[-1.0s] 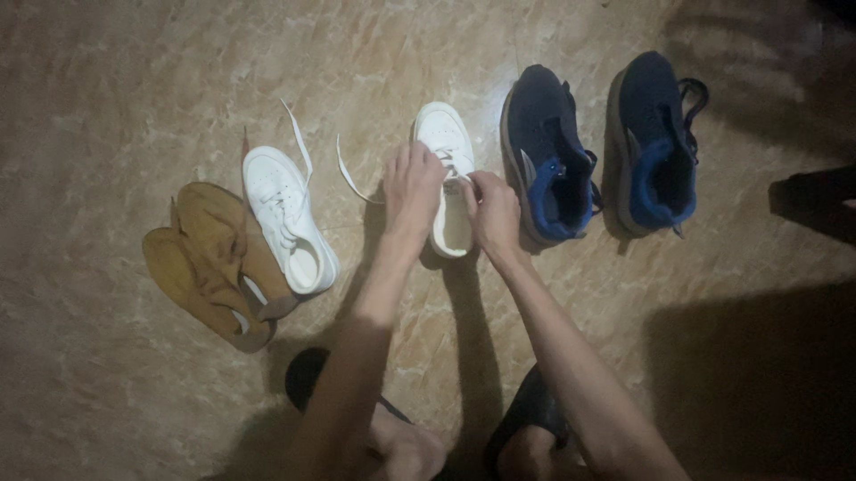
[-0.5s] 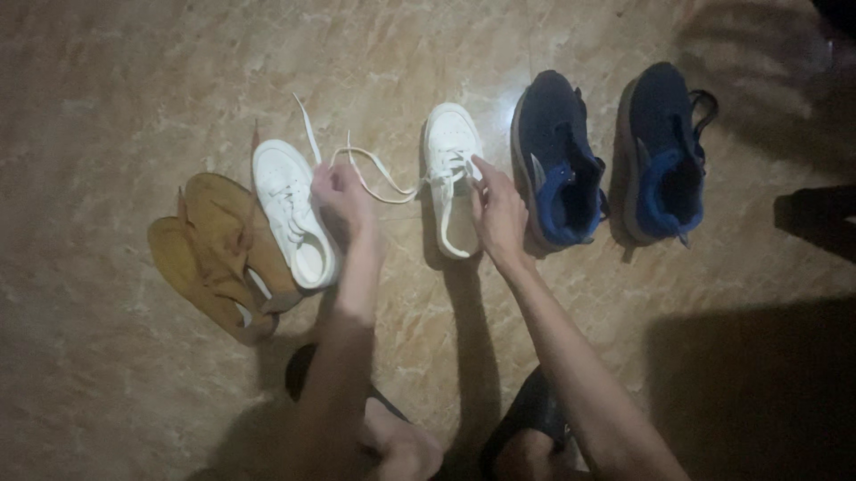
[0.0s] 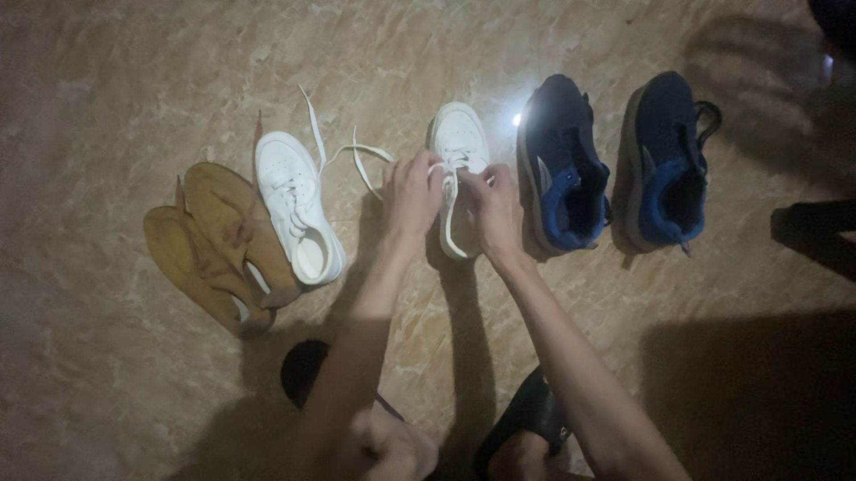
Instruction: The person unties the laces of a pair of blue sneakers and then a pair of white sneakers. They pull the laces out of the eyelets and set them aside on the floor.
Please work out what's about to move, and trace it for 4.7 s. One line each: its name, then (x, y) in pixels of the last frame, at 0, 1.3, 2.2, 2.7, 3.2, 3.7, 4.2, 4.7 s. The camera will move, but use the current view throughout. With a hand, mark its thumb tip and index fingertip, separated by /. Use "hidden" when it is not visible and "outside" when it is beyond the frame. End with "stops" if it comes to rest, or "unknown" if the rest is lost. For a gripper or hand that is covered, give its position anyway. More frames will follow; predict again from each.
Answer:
white shoelace: (449, 163) (454, 168) (442, 164) (457, 171) (451, 168) (445, 163) (453, 166) (468, 160)
left hand: (440, 170)/(437, 163) (452, 190)/(445, 174) stops
right hand: (468, 200)/(461, 175) (472, 184)/(471, 168) (453, 186)/(453, 171) (504, 151)/(515, 145) (472, 178)/(473, 169) (457, 181)/(457, 170) (484, 162)/(489, 156) (583, 74)/(574, 76)

